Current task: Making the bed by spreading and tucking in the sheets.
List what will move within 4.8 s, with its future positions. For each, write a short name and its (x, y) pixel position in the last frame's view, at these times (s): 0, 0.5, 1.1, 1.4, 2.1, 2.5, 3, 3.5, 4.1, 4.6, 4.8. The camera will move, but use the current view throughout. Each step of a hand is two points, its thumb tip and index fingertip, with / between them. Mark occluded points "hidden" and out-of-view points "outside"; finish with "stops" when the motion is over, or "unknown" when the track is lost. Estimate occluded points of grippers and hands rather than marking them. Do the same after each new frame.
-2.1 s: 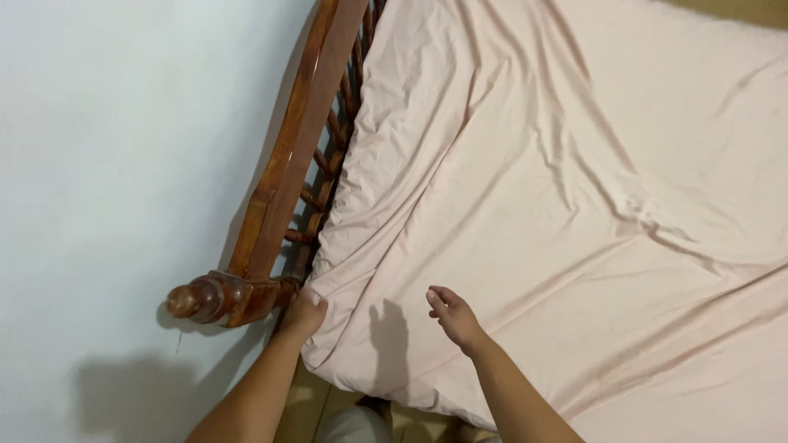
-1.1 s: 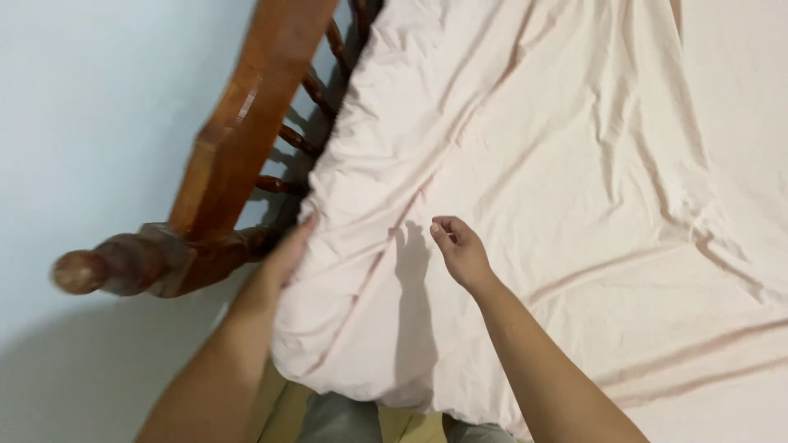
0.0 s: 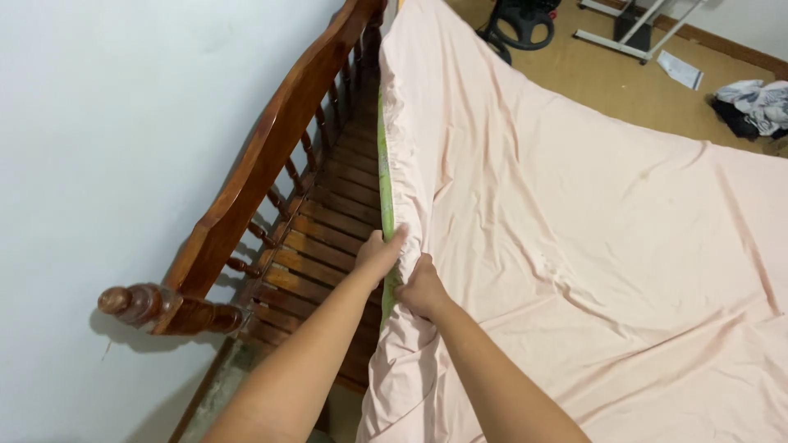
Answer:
pale pink bed sheet: (573, 271) (626, 291) (642, 292) (628, 288) (615, 271) (586, 252) (608, 256) (610, 263) (578, 260) (545, 274) (546, 275)
green foam mattress: (385, 197) hidden hidden hidden (428, 379) (409, 340) (418, 342) (416, 339) hidden hidden hidden
left hand: (406, 228)/(389, 241) (391, 201)/(419, 231) (428, 250)/(442, 258) (417, 253)/(433, 262) (442, 270)/(466, 276) (403, 211)/(427, 233) (419, 156)/(424, 160) (431, 218)/(427, 223) (402, 319)/(405, 304) (382, 300)/(404, 306) (363, 288)/(388, 291)
right hand: (397, 291)/(419, 265) (430, 237)/(421, 232) (494, 240)/(493, 244) (469, 250)/(451, 256) (443, 235)/(440, 207) (465, 249)/(451, 210) (482, 263)/(484, 225) (475, 268)/(483, 231) (406, 252)/(410, 218) (361, 307)/(354, 289) (358, 320)/(364, 317)

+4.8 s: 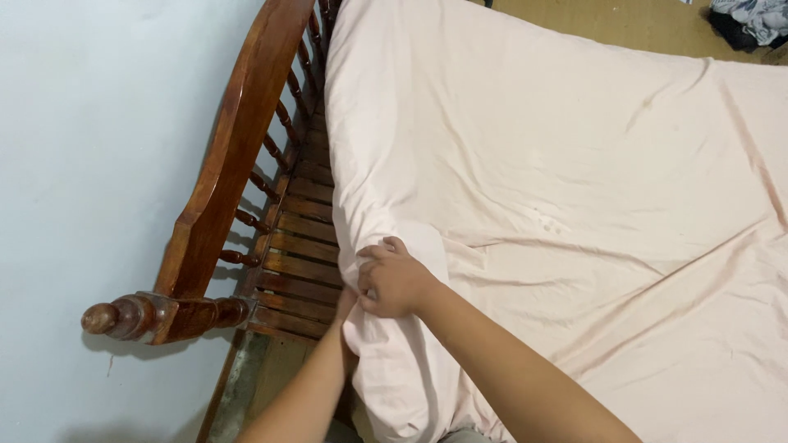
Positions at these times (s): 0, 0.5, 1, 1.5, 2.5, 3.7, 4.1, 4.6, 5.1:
pale pink bed sheet: (560, 228) (525, 217) (512, 231) (505, 257) (455, 308) (462, 305) (462, 313) (462, 302) (454, 292)
left hand: (366, 265)/(392, 264) (339, 314)/(347, 311) (282, 341)/(299, 338) (230, 364)/(256, 366) (281, 374)/(295, 375) (365, 410)/(366, 425) (388, 411)/(389, 422) (306, 390)/(318, 390) (279, 397)/(287, 395)
right hand: (366, 303)/(371, 298) (338, 291)/(340, 286) (391, 285)/(395, 275) (439, 353)/(440, 353) (474, 411)/(460, 408) (511, 442)/outside (508, 440)/outside (497, 439)/outside (479, 428)/(469, 425)

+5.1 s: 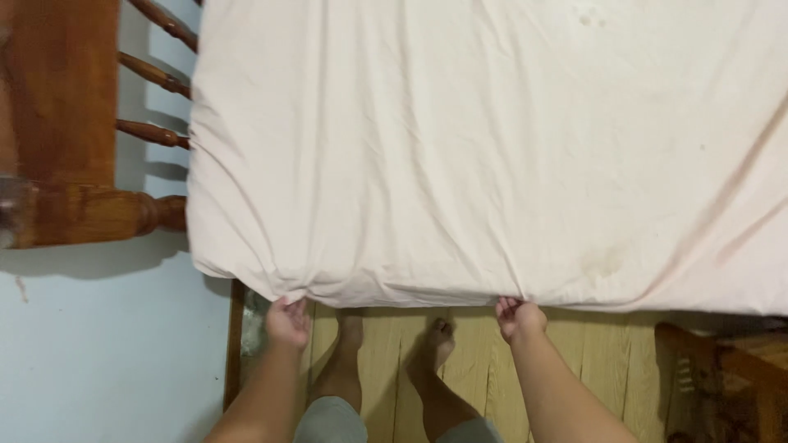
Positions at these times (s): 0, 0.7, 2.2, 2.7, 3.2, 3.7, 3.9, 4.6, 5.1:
pale pink bed sheet: (480, 141) (444, 148) (436, 178) (450, 184) (457, 198) (466, 186) (465, 184) (586, 45) (586, 45)
left hand: (283, 299)/(295, 296) (244, 290)/(251, 288) (380, 250)/(393, 248) (390, 248)/(417, 238) (401, 269)/(419, 269) (415, 275)/(425, 280) (417, 281)/(422, 286) (445, 255)/(422, 267) (459, 239)/(444, 242)
right hand: (528, 300)/(515, 299) (462, 285)/(428, 276) (491, 295)/(474, 272) (586, 283)/(562, 246) (562, 268)/(532, 242) (566, 293)/(521, 251) (567, 294)/(525, 252) (602, 283)/(583, 290) (765, 306)/(693, 279)

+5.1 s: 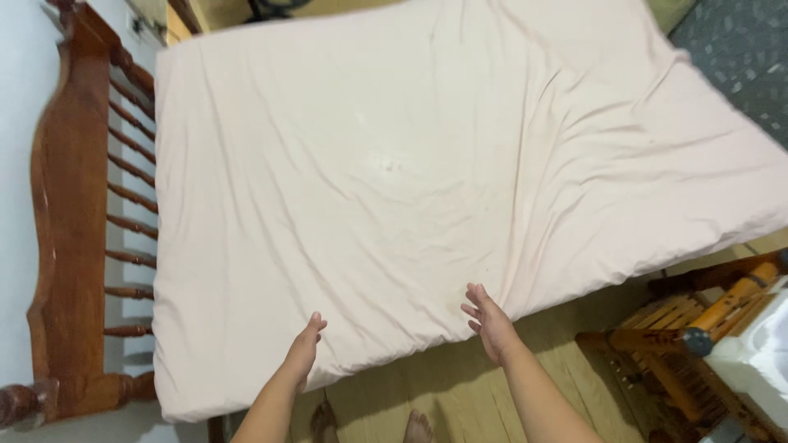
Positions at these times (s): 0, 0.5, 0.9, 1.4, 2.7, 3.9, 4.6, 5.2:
pale pink bed sheet: (412, 172) (412, 172) (412, 172) (412, 172) (412, 172) (545, 216) (520, 230) (507, 237)
left hand: (317, 316)/(325, 323) (313, 297)/(334, 308) (381, 243)/(394, 247) (476, 248)/(476, 254) (555, 250)/(545, 250) (636, 307)/(632, 306) (510, 330)/(514, 326) (491, 308)/(497, 305)
right hand: (481, 286)/(470, 287) (507, 276)/(482, 282) (566, 263)/(536, 262) (659, 295)/(629, 294) (669, 249)/(657, 255) (701, 276)/(696, 278) (681, 263)/(669, 265) (601, 257)/(562, 270)

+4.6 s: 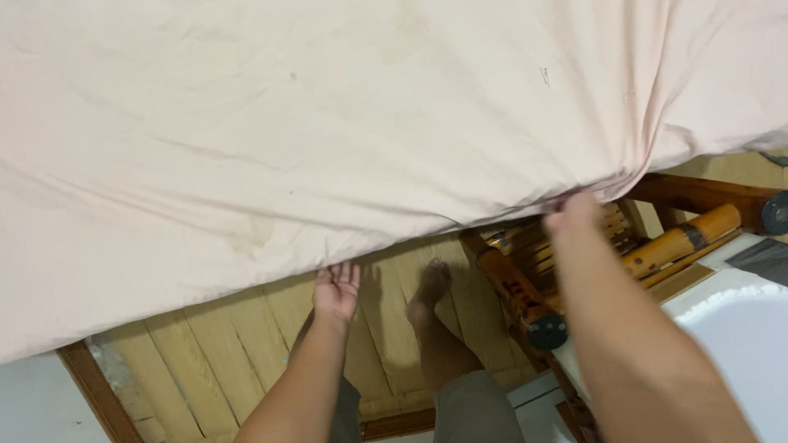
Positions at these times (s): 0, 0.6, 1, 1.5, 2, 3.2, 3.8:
pale pink bed sheet: (339, 123) (278, 141) (272, 121) (288, 123) (299, 120) hidden hidden
left hand: (329, 265)/(339, 257) (300, 241)/(320, 229) (316, 214)/(333, 206) (348, 211)/(363, 208) (383, 259)/(385, 241) (396, 221)/(384, 228) (228, 100)/(255, 84)
right hand: (590, 192)/(575, 187) (434, 204)/(394, 200) (425, 202)/(387, 186) (489, 181)/(454, 154) (478, 172)/(444, 154) (540, 172)/(520, 182) (648, 81)/(593, 75)

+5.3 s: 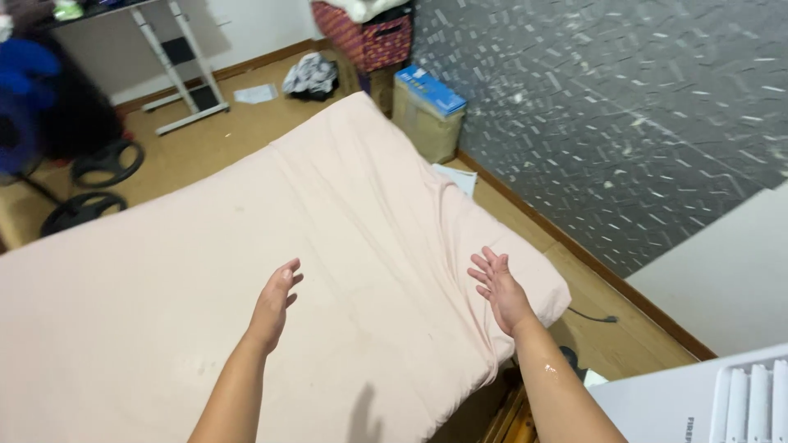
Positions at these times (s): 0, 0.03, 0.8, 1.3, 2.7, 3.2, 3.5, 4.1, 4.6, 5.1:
left hand: (289, 272)/(298, 261) (289, 268)/(298, 257) (312, 217)/(323, 214) (340, 183)/(341, 185) (401, 144)/(400, 148) (410, 144)/(404, 150) (395, 154)/(394, 157) (404, 163)/(409, 166) (423, 164)/(422, 169) (461, 149)/(449, 157)
right hand: (506, 253)/(484, 249) (506, 252)/(485, 248) (507, 214)/(484, 218) (498, 145)/(475, 157) (526, 131)/(502, 145) (505, 120)/(480, 136) (502, 117)/(477, 133) (548, 129)/(520, 148) (544, 133)/(523, 149) (532, 111)/(515, 123)

